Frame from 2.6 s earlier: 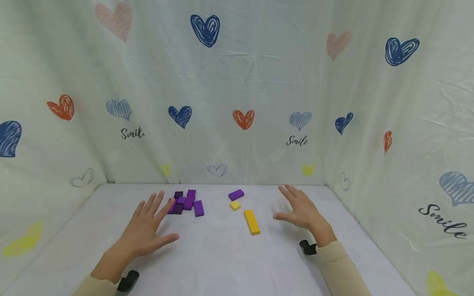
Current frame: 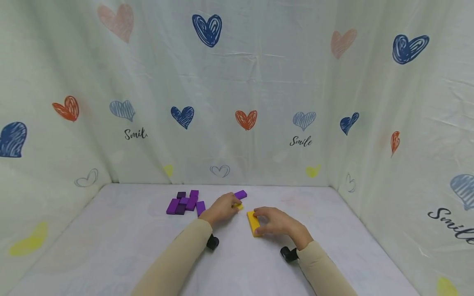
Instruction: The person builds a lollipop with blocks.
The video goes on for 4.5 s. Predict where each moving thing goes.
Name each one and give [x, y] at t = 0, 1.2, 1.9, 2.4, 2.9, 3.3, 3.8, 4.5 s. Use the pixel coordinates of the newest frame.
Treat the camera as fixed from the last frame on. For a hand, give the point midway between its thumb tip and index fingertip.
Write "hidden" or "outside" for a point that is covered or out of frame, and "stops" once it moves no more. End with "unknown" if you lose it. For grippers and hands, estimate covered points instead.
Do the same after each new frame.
long yellow block: [254, 224] [239, 235] [234, 240] [229, 243] [226, 246] stops
small yellow square block: [239, 207] [233, 219] [229, 223] [227, 225] stops
left hand: [238, 210] [230, 222] [226, 227] [225, 228] [222, 230] [222, 230] [221, 229] [197, 211]
right hand: [252, 227] [235, 239] [231, 247] [226, 249] [223, 251] stops

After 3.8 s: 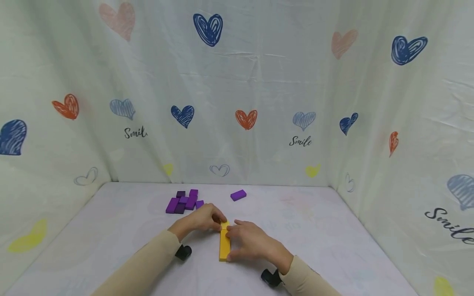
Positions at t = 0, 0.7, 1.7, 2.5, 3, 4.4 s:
purple rectangular block: [200, 204] [200, 209] [208, 211] [217, 214] [225, 216] [226, 218]
left hand: [221, 228] [197, 210] [204, 213] [214, 216] [222, 217] [223, 219]

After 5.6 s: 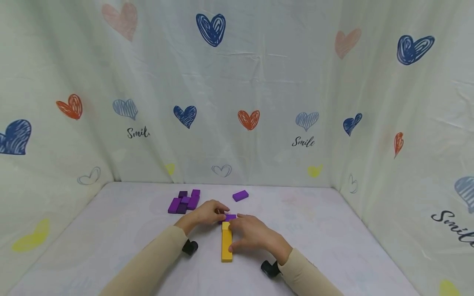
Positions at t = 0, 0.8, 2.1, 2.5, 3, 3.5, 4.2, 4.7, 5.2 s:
dark purple square block: [182, 209] hidden [192, 215] [204, 213] [216, 209] [226, 210] [232, 211] stops
left hand: [225, 217] [189, 205] [189, 217] [202, 215] [214, 210] [223, 210] [230, 213] stops

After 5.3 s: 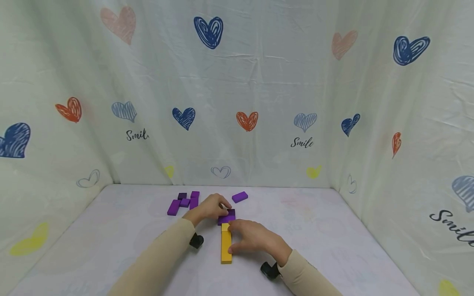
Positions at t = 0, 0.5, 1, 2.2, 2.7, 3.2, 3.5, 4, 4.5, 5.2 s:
small purple square block: [185, 202] [185, 202] [184, 202] [189, 213] [196, 217] [208, 213] [214, 211] [221, 211] stops
purple rectangular block: [194, 204] [194, 204] [194, 204] [196, 205] [199, 204] [206, 203] [203, 202] [198, 201] stops
left hand: [227, 213] [200, 204] [184, 204] [186, 214] [194, 219] [205, 214] [211, 212] [218, 211] [221, 212] [221, 214]

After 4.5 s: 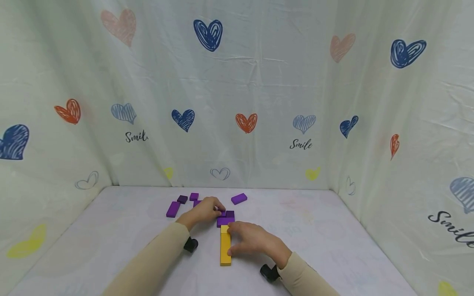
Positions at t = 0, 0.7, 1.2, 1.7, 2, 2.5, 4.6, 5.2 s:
purple rectangular block: [197, 203] [197, 203] [200, 204] [203, 204] [204, 206] [206, 210] [214, 212] [214, 212]
left hand: [220, 214] [221, 216] [211, 206] [200, 206] [200, 209] [204, 215] [211, 217] [211, 217]

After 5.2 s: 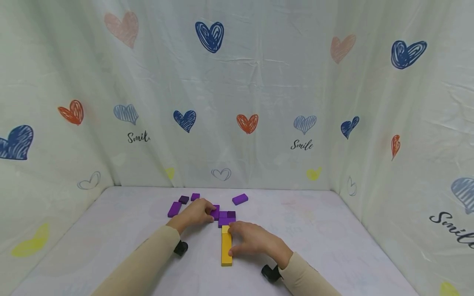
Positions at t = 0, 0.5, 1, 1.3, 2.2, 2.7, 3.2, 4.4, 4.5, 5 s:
purple rectangular block: [240, 199] [240, 199] [239, 199] [239, 200] [239, 208] [239, 211] hidden [239, 212] stops
right hand: [225, 247] [230, 226] [236, 201] [237, 203] [236, 212] [236, 213] unknown

